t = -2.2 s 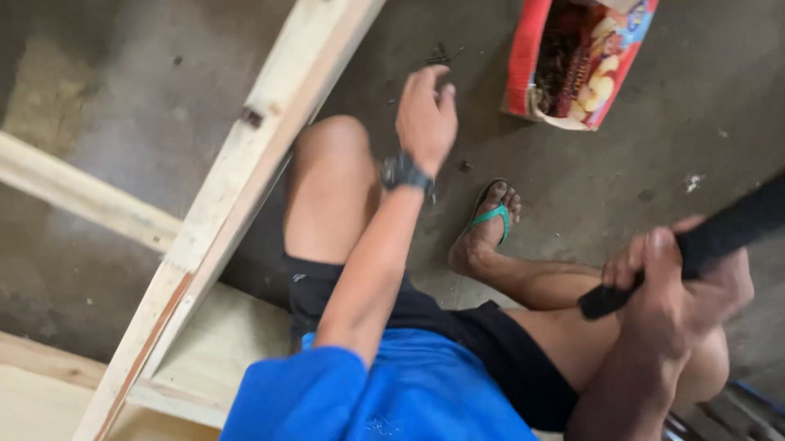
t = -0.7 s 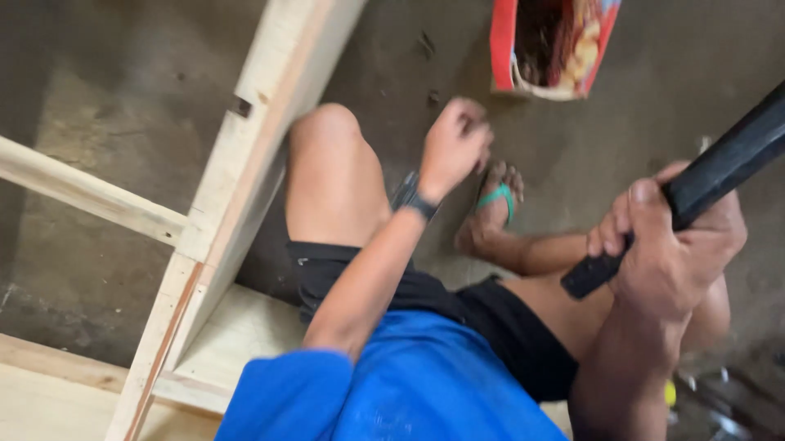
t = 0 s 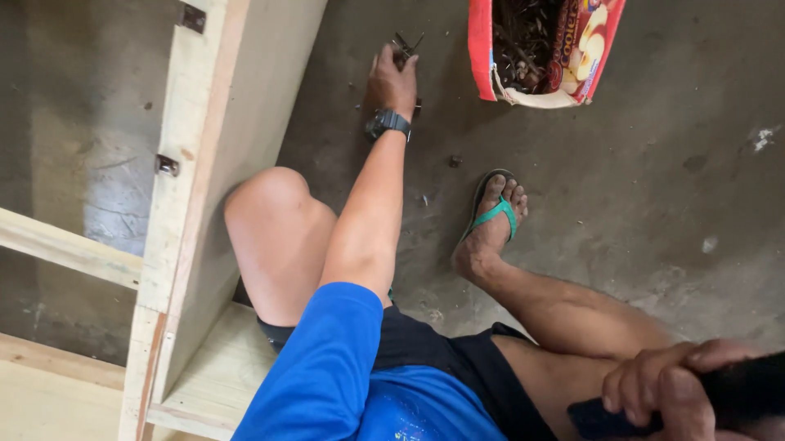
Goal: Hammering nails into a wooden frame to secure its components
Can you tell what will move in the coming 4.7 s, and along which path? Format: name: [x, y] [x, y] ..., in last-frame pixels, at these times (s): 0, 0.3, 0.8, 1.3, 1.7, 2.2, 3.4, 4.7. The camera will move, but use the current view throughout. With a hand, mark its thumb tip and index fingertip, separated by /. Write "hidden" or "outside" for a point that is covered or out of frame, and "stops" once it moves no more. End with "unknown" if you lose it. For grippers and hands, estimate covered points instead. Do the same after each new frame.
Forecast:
claw hammer with black handle: [736, 394] [744, 387] [630, 270] [443, 183] [429, 161] [429, 154] [422, 145] [234, 205]
small metal nail: [404, 48] [401, 50] [370, 189] [142, 245] [137, 209] [143, 190] [148, 184] hidden
left hand: [413, 58]/[403, 60] [400, 57]/[403, 59] [373, 187]/[381, 172] [140, 237]/[146, 241] [140, 219]/[139, 215] [145, 197]/[136, 194] [150, 192]/[144, 187] [202, 192]/[136, 172]
right hand: [712, 379]/[696, 366] [716, 390]/[704, 364] [586, 246]/[600, 251] [411, 188]/[423, 208] [395, 166]/[406, 181] [399, 161]/[406, 174] [392, 155]/[396, 162] [264, 255]/[282, 242]

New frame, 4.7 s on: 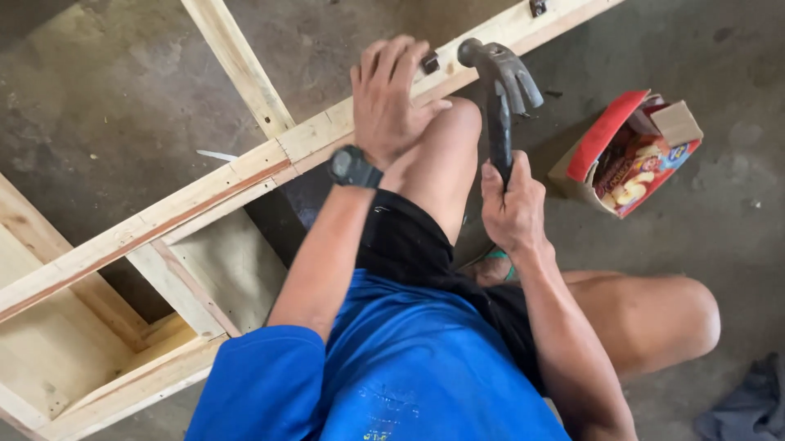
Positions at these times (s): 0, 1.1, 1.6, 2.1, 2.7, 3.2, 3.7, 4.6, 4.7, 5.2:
claw hammer with black handle: [499, 123] [562, 204] [468, 122] [476, 122] [536, 137] [494, 132] [472, 128] [477, 121] [497, 125] [604, 228]
left hand: [447, 97]/[422, 48] [442, 100]/[426, 48] [440, 101]/[426, 49] [436, 93]/[429, 49] [442, 100]/[427, 48] [406, 73]/[429, 43] [410, 77]/[429, 40] [404, 77]/[426, 36] [396, 76]/[419, 31] [433, 60]/[419, 62]
right hand: [490, 168]/[495, 168] [491, 191]/[499, 185] [474, 174]/[481, 183] [475, 160]/[488, 165] [497, 172]/[500, 171] [485, 173]/[492, 180] [467, 162]/[482, 170] [471, 154]/[489, 168] [484, 166]/[495, 177] [572, 253]/[565, 263]

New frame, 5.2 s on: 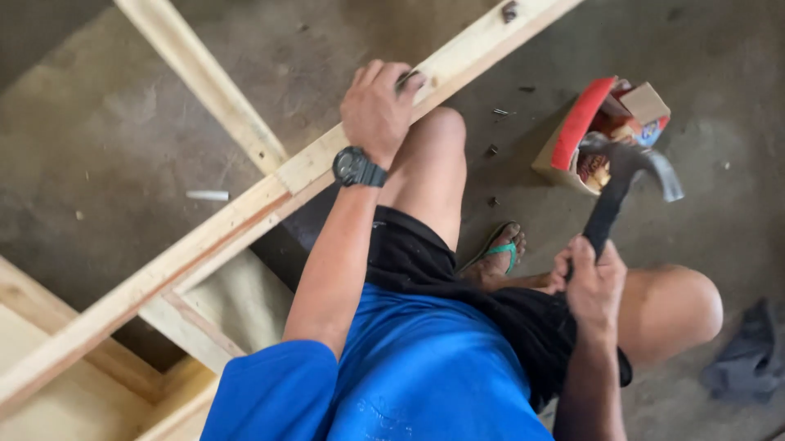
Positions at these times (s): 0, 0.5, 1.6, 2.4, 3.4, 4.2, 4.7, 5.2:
claw hammer with black handle: [606, 211] [758, 302] [771, 252] [750, 247] [654, 274] [646, 229] [645, 223] [647, 219]
small metal nail: [500, 111] [500, 111] [520, 115] hidden hidden hidden hidden hidden
small dark brown bracket: [492, 151] [492, 151] [492, 151] [495, 149] [329, 168] [322, 151] stops
left hand: [424, 75]/[409, 78] [507, 105]/[486, 77] [502, 117]/[502, 117] [513, 153]/[499, 149] [322, 180]/[324, 160] [317, 161]/[303, 149] stops
right hand: [580, 239]/[575, 249] outside/[746, 283] [769, 267]/[755, 252] [771, 256]/[730, 252] [700, 255]/[691, 253] [625, 225]/[622, 241] [622, 222]/[619, 226] [620, 218]/[622, 222]

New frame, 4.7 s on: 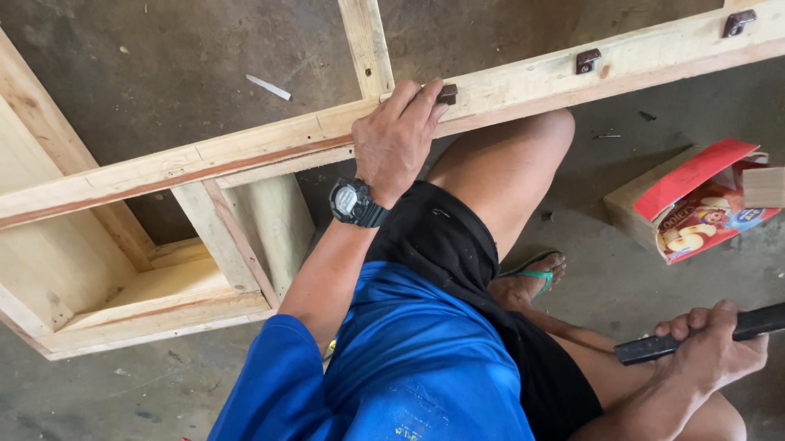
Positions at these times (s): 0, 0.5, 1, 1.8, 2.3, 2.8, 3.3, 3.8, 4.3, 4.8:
claw hammer with black handle: [751, 323] [756, 320] [760, 317] [763, 316] [751, 320] [645, 234] [591, 206] [645, 228] [674, 237] [674, 235]
small metal nail: hidden hidden hidden hidden hidden hidden [524, 242] [432, 118] [452, 104] [455, 103]
left hand: [442, 103]/[438, 85] [443, 102]/[437, 85] [443, 102]/[436, 84] [442, 101]/[438, 83] [495, 175]/[498, 153] [600, 263]/[616, 226] [521, 239]/[519, 239] [433, 124]/[433, 121] [455, 113]/[449, 105] [458, 109]/[452, 106]
right hand: [721, 310]/[718, 313] [722, 306]/[723, 311] [724, 304]/[723, 309] [731, 301]/[732, 305] [707, 291]/[702, 300] [576, 244]/[573, 257] [537, 228]/[536, 238] [585, 248]/[587, 256] [614, 253]/[612, 266] [616, 253]/[614, 264]

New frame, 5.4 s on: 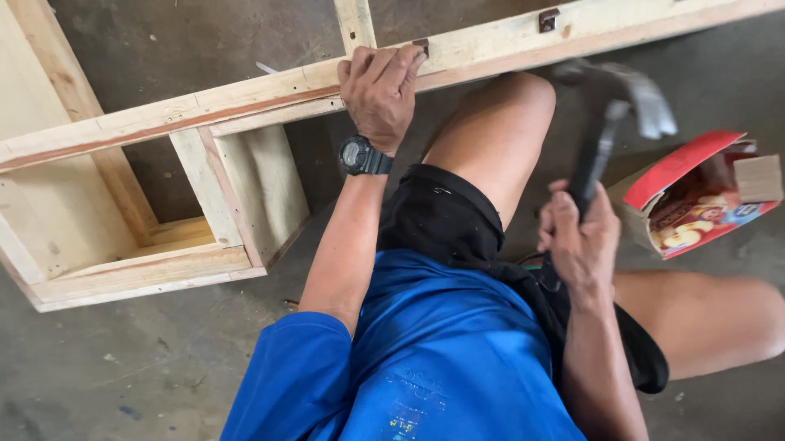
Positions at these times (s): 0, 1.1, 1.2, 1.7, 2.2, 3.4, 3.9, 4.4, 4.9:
claw hammer with black handle: [591, 165] [474, 108] [484, 108] [483, 110] [481, 101] [467, 115] [468, 116] [484, 117] [754, 277]
left hand: [424, 53]/[418, 49] [416, 51]/[413, 51] [420, 57]/[411, 53] [436, 96]/[417, 37] [435, 95]/[416, 37] [439, 97]/[419, 39] [437, 94]/[419, 37] [436, 99]/[421, 43] [421, 87]/[421, 44]
right hand: [562, 191]/[555, 190] [472, 145]/[488, 141] [477, 148]/[495, 145] [479, 146]/[496, 144] [478, 145]/[495, 135] [470, 153]/[488, 149] [469, 155]/[487, 150] [480, 163]/[498, 160] [710, 279]/[700, 293]

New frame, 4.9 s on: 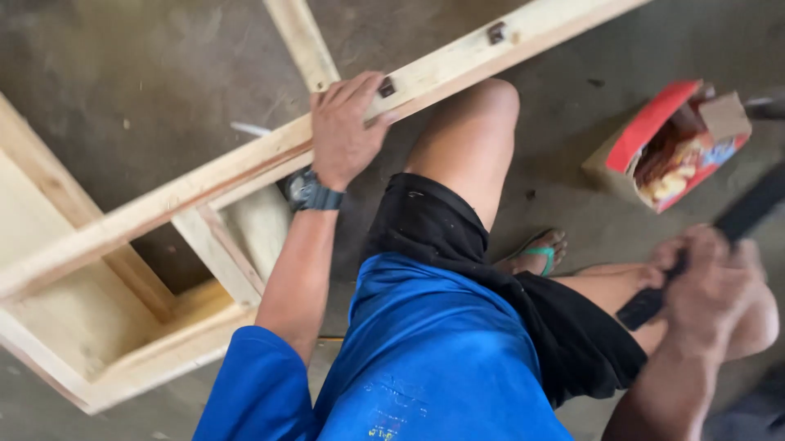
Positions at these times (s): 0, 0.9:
claw hammer with black handle: [742, 218] [734, 340]
left hand: [393, 114]/[383, 76] [553, 147]/[552, 144]
right hand: [702, 228]/[697, 243] [778, 315]/[749, 331]

